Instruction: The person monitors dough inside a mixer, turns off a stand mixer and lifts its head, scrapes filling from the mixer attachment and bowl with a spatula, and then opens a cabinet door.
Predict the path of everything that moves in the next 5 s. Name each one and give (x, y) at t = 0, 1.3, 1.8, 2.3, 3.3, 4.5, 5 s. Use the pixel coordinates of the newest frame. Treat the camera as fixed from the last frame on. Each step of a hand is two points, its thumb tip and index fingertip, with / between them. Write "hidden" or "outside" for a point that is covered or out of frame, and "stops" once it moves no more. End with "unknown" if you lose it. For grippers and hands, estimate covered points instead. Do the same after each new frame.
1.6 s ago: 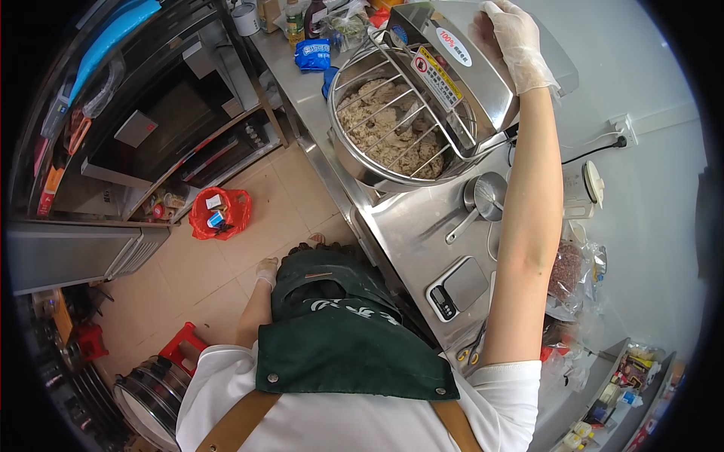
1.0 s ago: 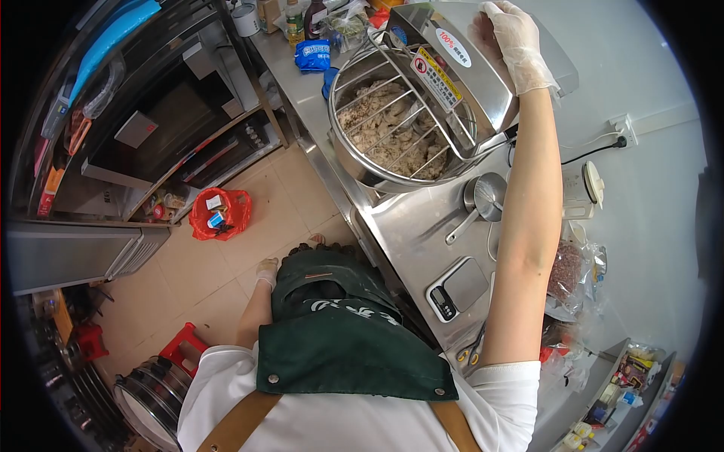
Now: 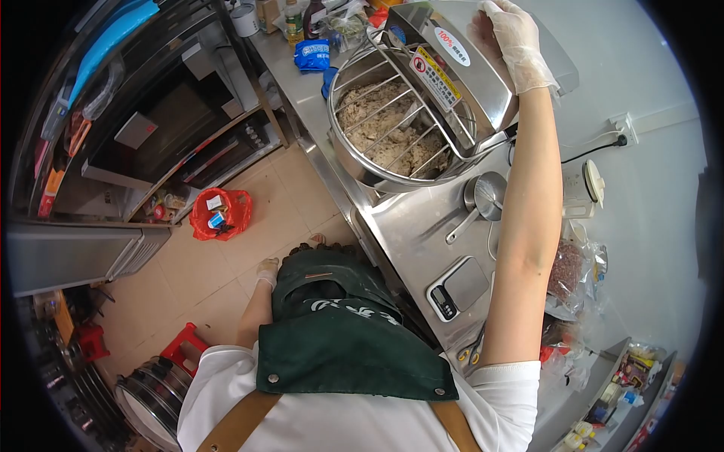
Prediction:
left hand: (275, 260)/(276, 264) (277, 244)/(276, 249) (280, 285)/(281, 292) (284, 269)/(285, 274) (286, 273)/(287, 277) stops
right hand: (487, 4)/(481, 9) (467, 0)/outside (459, 16)/(458, 10) (457, 19)/(453, 14) (457, 16)/(450, 10) stops

